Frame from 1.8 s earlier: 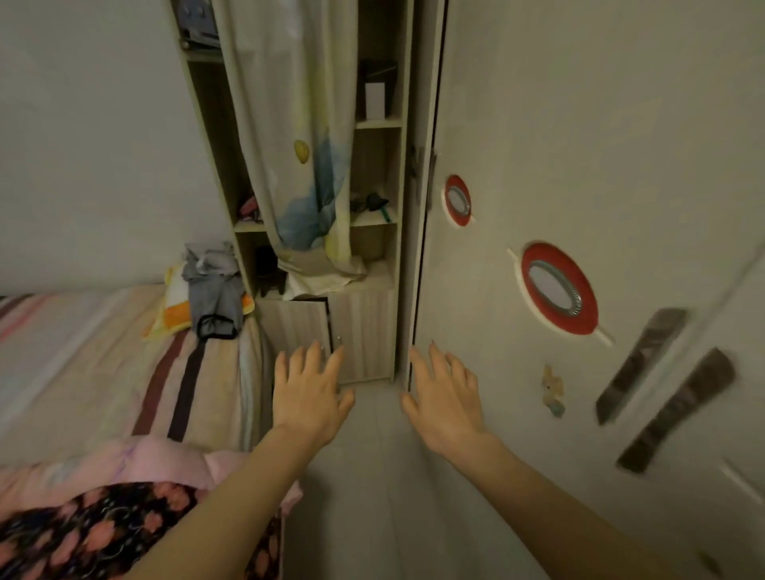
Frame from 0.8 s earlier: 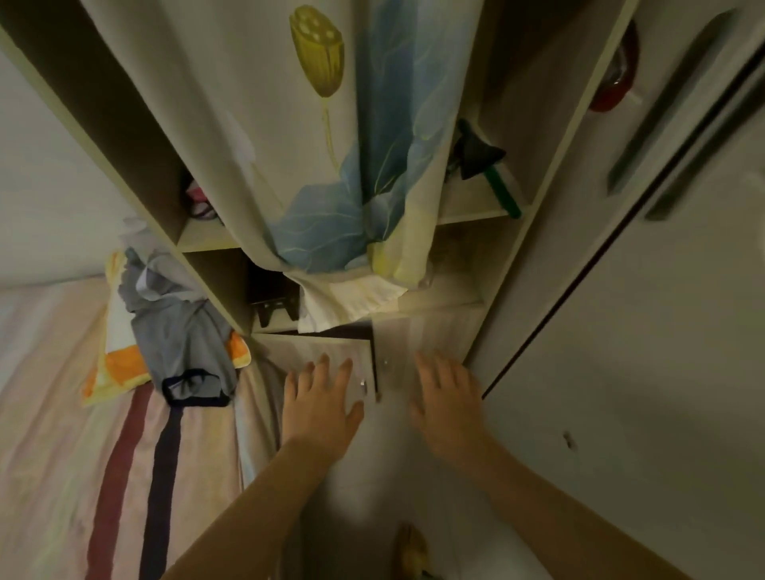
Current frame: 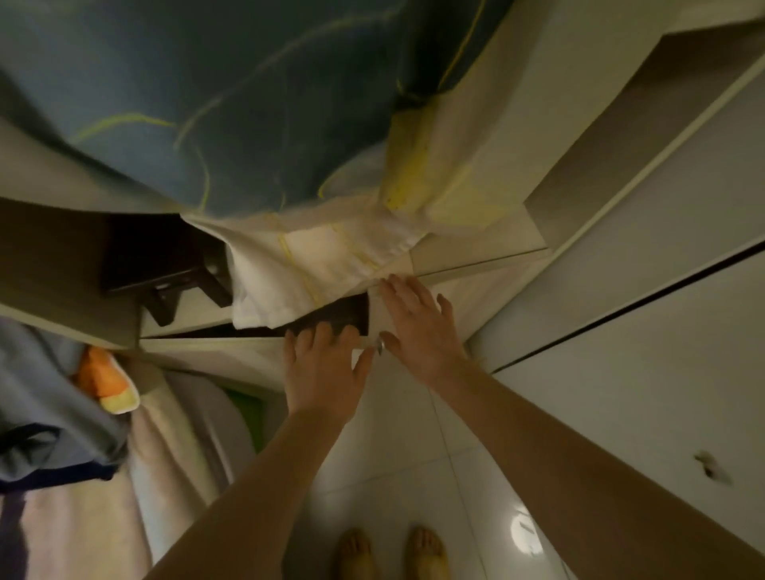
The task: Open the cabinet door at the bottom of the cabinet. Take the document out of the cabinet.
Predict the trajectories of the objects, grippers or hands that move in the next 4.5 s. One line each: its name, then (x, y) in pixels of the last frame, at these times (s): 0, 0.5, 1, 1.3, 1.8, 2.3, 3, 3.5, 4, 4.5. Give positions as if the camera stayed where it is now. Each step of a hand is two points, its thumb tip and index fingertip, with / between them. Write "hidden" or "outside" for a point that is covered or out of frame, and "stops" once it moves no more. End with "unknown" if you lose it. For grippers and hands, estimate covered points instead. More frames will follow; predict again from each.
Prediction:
left light wood cabinet door: (265, 364) (237, 382) (230, 427) (228, 428) (217, 432) stops
right light wood cabinet door: (452, 305) (470, 318) (490, 353) (516, 363) (538, 345) stops
white stapled paper document: hidden (347, 318) (347, 318) (347, 318) (347, 318) (347, 318) (342, 320) (368, 371) (384, 389) (470, 451)
left hand: (371, 348)/(351, 337) (366, 418)/(342, 413) (295, 531)/(271, 519) (284, 537)/(254, 506) (329, 475)/(308, 454) (331, 348)/(310, 331) (313, 336)/(300, 328) (325, 386)/(297, 373) (344, 419)/(321, 387) (368, 478)/(333, 416)
right hand: (382, 330)/(383, 276) (392, 374)/(397, 345) (499, 446)/(497, 437) (601, 476)/(563, 441) (529, 436)/(522, 405) (392, 339)/(404, 319) (383, 323)/(390, 306) (421, 364)/(432, 347) (437, 379)/(440, 353) (538, 428)/(546, 378)

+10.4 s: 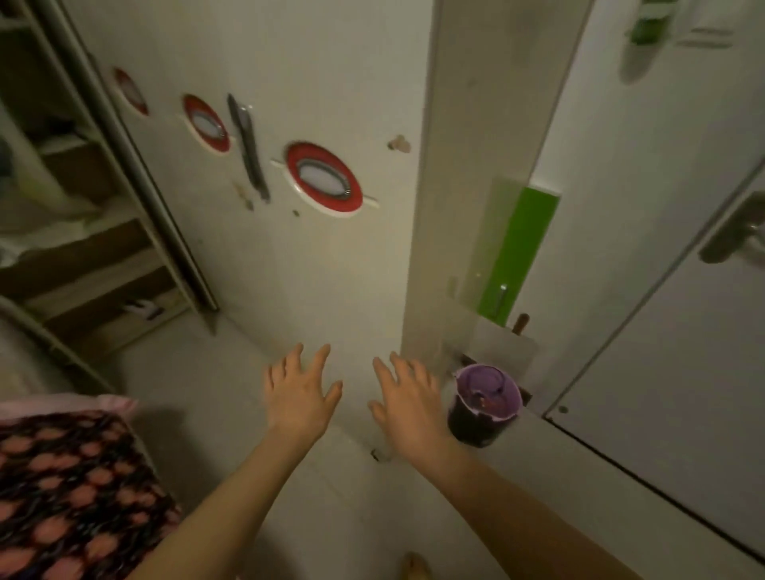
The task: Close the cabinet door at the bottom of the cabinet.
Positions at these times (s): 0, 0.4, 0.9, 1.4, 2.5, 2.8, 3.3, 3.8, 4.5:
left light wood cabinet door: (54, 353) (54, 353) (54, 353) (54, 353) (52, 344) (46, 342) (47, 337) (49, 331) (47, 329)
right light wood cabinet door: (179, 275) (179, 275) (179, 275) (179, 275) (193, 274) (188, 278) (167, 277) (157, 276) (153, 277)
left hand: (340, 374)/(324, 337) (192, 329)/(162, 312) (81, 278)/(56, 264) (35, 258)/(11, 250) (42, 279)/(35, 277) (51, 269)/(37, 272) (52, 273)/(39, 256) (48, 268)/(34, 247) (51, 266)/(34, 245)
right hand: (371, 393)/(377, 350) (249, 318)/(241, 287) (137, 259)/(134, 239) (93, 231)/(89, 217) (143, 247)/(140, 230) (135, 252)/(134, 232) (88, 248)/(103, 235) (89, 247)/(88, 232) (93, 242)/(83, 227)

